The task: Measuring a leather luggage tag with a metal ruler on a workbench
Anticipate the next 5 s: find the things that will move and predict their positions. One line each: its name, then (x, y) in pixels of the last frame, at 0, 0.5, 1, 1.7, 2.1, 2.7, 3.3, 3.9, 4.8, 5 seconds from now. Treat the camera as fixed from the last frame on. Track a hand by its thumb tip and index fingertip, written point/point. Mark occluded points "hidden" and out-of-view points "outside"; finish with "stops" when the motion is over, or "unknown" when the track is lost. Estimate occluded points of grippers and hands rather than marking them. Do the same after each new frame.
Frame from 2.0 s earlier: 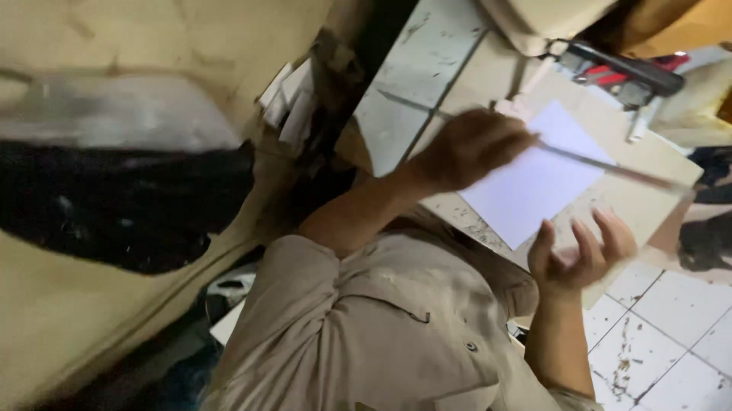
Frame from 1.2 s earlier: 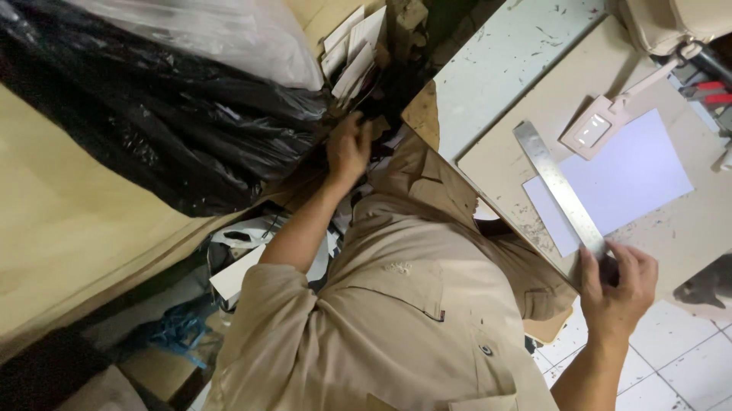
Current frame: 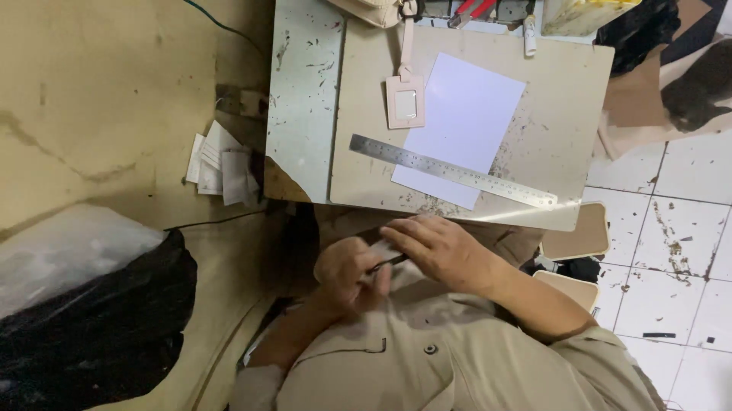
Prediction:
metal ruler: (453, 172) (450, 172) (465, 171) (492, 134) (485, 119) stops
black pen: (387, 264) (512, 184) (525, 197) (575, 131) (565, 112) (551, 124) stops
left hand: (389, 269)/(382, 262) (414, 108)/(386, 87) (399, 82)/(421, 72) (396, 101)/(417, 83) (391, 106)/(412, 98) stops
right hand: (400, 249)/(383, 232) (504, 200)/(511, 178) (525, 204)/(521, 202) (560, 130)/(562, 131) (551, 113)/(551, 116) (551, 125)/(543, 123) (539, 122)/(541, 119) (548, 124)/(540, 118) (558, 132)/(549, 121) (561, 130)/(548, 119)

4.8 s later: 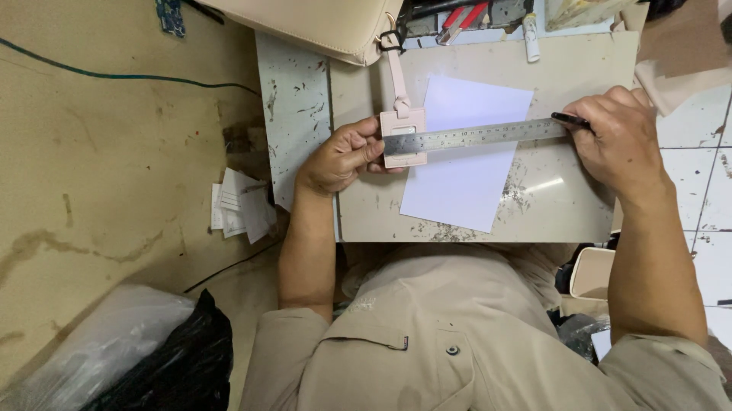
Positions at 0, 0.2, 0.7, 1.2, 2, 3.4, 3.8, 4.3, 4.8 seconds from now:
metal ruler: (489, 134) (491, 134) (496, 132) (494, 132) (492, 134) (540, 137) (510, 158) (502, 159) (495, 159)
pink leather luggage tag: (404, 137) (404, 137) (406, 137) (403, 137) (403, 135) (438, 115) (453, 97) stops
black pen: (571, 120) (572, 120) (579, 118) (578, 119) (575, 119) (634, 170) (591, 191) (581, 193) (573, 193)
left hand: (385, 147)/(404, 126) (385, 147)/(403, 124) (386, 147)/(403, 124) (385, 148)/(403, 127) (384, 145)/(402, 123) (430, 128)/(427, 93) (444, 123)/(443, 70) (440, 125)/(441, 74) (436, 126)/(436, 74)
right hand: (582, 127)/(570, 116) (585, 125)/(569, 116) (587, 124)/(575, 115) (586, 123)/(575, 116) (588, 127)/(574, 115) (617, 157)/(622, 180) (579, 182)/(587, 199) (572, 187)/(572, 190) (565, 188)/(563, 185)

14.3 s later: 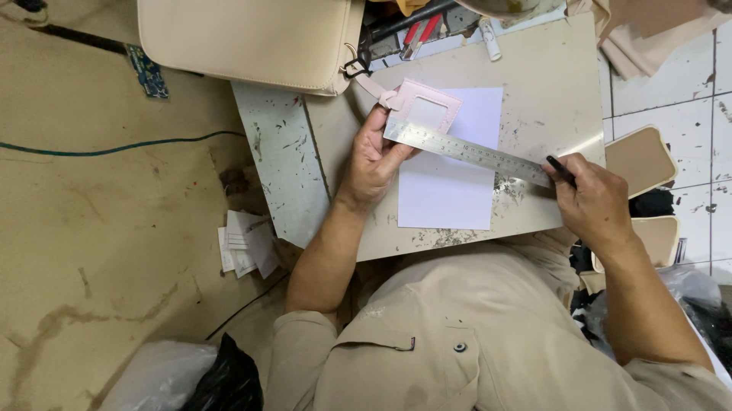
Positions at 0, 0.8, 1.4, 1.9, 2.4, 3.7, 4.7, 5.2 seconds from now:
metal ruler: (478, 155) (479, 155) (477, 156) (477, 157) (477, 156) (534, 134) (593, 164) (582, 165)
pink leather luggage tag: (424, 112) (425, 111) (426, 113) (424, 114) (424, 113) (427, 115) (438, 40) (438, 40)
white paper sheet: (450, 163) (450, 163) (450, 163) (450, 163) (450, 163) (450, 163) (454, 158) (426, 207)
black pen: (560, 170) (561, 170) (562, 171) (561, 170) (560, 171) hidden (678, 212) (672, 213)
left hand: (415, 139)/(407, 96) (415, 139)/(410, 98) (417, 139)/(406, 92) (416, 142)/(408, 96) (417, 140)/(408, 95) (424, 153)/(406, 95) (447, 159)/(392, 147) (392, 196)/(384, 180)
right hand: (552, 172)/(557, 168) (552, 170)/(558, 169) (555, 172)/(557, 169) (554, 172)/(557, 167) (558, 174)/(555, 166) (600, 162)/(600, 176) (661, 208)/(650, 220) (656, 212)/(649, 218)

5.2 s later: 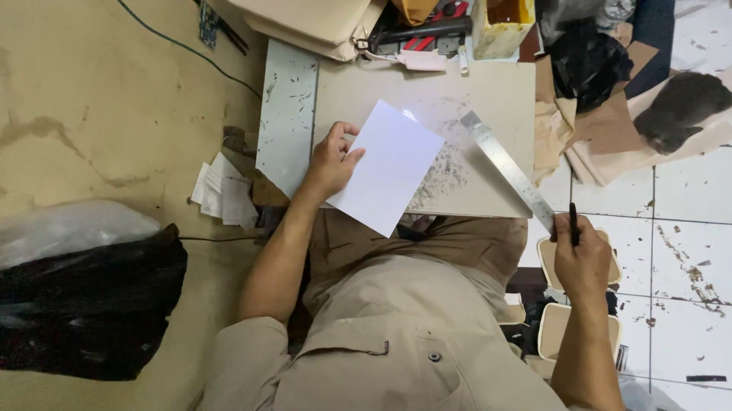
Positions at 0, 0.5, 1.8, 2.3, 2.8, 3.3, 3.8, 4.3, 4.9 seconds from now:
metal ruler: (512, 175) (457, 172) (450, 159) (448, 158) (448, 158) (448, 159) (448, 159) (444, 156) (435, 145)
black pen: (573, 224) (520, 202) (513, 167) (505, 168) (498, 172) (496, 174) (496, 177) (492, 174) (481, 158)
left hand: (361, 151)/(358, 137) (360, 146)/(351, 128) (381, 101)/(363, 93) (375, 97)/(362, 89) (371, 93)/(360, 88) (371, 93)/(360, 88) (371, 91)/(360, 86) (370, 89)/(360, 85) (390, 87)/(369, 68)
right hand: (560, 219)/(558, 229) (511, 201)/(506, 194) (511, 169)/(498, 160) (510, 172)/(491, 157) (485, 174)/(487, 157) (486, 173)/(487, 161) (490, 174)/(486, 162) (483, 170)/(484, 162) (474, 163)/(481, 153)

